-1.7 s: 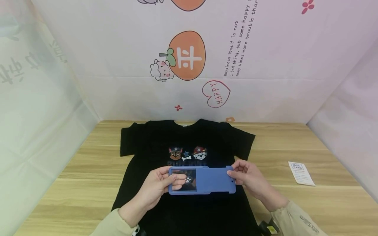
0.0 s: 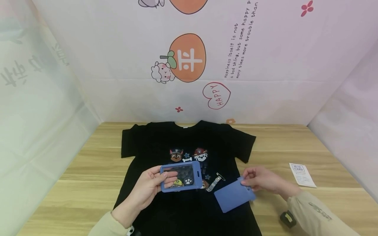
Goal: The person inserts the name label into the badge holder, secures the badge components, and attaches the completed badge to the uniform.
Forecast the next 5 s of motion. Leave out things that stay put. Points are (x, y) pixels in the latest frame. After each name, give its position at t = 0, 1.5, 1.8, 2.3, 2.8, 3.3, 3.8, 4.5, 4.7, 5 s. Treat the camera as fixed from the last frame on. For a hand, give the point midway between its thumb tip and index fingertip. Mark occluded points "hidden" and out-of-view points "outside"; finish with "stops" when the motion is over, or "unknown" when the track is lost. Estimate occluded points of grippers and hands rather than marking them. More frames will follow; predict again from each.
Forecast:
right hand: (245, 183) (246, 178) (250, 175) (267, 167) (286, 166) (299, 166) (302, 168) (301, 170) stops

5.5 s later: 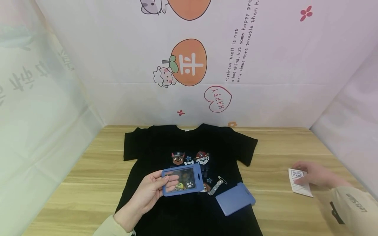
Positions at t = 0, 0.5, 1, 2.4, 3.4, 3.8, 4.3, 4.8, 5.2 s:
blue badge holder frame with clear window: (182, 180) (182, 180) (182, 180) (184, 178) (190, 176) (192, 176) (194, 176) (197, 174) (198, 173)
white ID name label card: (300, 182) (300, 181) (292, 173) (251, 173) (229, 171) (219, 171) (211, 170) (208, 169) (206, 170)
left hand: (176, 174) (176, 174) (176, 174) (177, 172) (183, 171) (186, 171) (187, 171) (190, 170) (191, 170)
right hand: (297, 176) (297, 174) (291, 167) (257, 163) (243, 163) (236, 164) (228, 165) (225, 164) (223, 164)

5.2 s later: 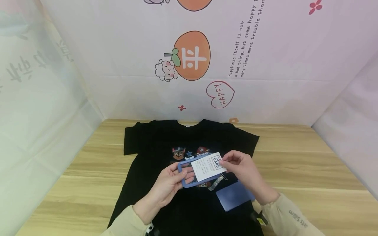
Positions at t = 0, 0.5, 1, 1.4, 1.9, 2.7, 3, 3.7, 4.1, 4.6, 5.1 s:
blue badge holder frame with clear window: (199, 170) (200, 170) (200, 170) (200, 171) (200, 172) (200, 174) (199, 176) (199, 176) (196, 176) (190, 175) (189, 175)
white ID name label card: (209, 167) (206, 168) (203, 170) (202, 171) (200, 172) (199, 173) (198, 175) (197, 176) (194, 175) (188, 175) (186, 175)
left hand: (192, 167) (193, 167) (193, 167) (193, 167) (192, 167) (192, 167) (192, 168) (191, 167) (188, 167) (182, 167) (180, 167)
right hand: (224, 161) (221, 163) (219, 165) (218, 167) (216, 169) (214, 164) (214, 167) (213, 169) (224, 164) (240, 173) (247, 177)

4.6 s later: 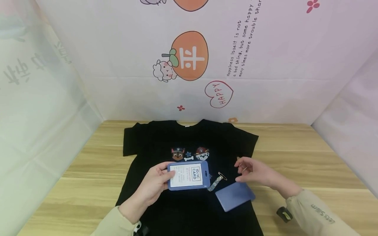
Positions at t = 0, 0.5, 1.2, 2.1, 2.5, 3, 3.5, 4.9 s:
blue badge holder back cover: (235, 195) (235, 195) (235, 195) (235, 195) (235, 195) (235, 193) (233, 187) (233, 169)
right hand: (239, 173) (246, 177) (244, 179) (243, 183) (244, 182) (244, 180) (243, 175) (250, 160)

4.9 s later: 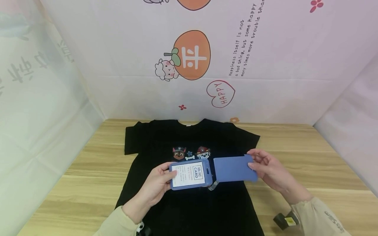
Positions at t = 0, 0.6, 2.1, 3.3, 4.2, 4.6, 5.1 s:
blue badge holder back cover: (235, 168) (228, 169) (225, 170) (224, 172) (218, 174) (215, 175) (212, 176)
right hand: (252, 160) (244, 160) (240, 161) (238, 163) (233, 164) (230, 165) (227, 165)

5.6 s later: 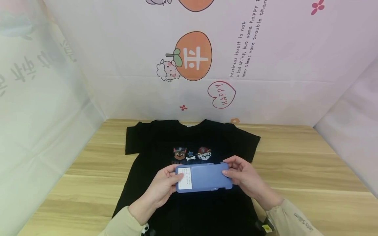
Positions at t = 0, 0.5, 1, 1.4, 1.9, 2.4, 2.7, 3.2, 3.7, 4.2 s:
blue badge holder back cover: (211, 177) (210, 177) (208, 178) (208, 177) (207, 177) (207, 177) (206, 178) stops
right hand: (227, 167) (225, 168) (224, 168) (223, 167) (222, 168) (221, 169) stops

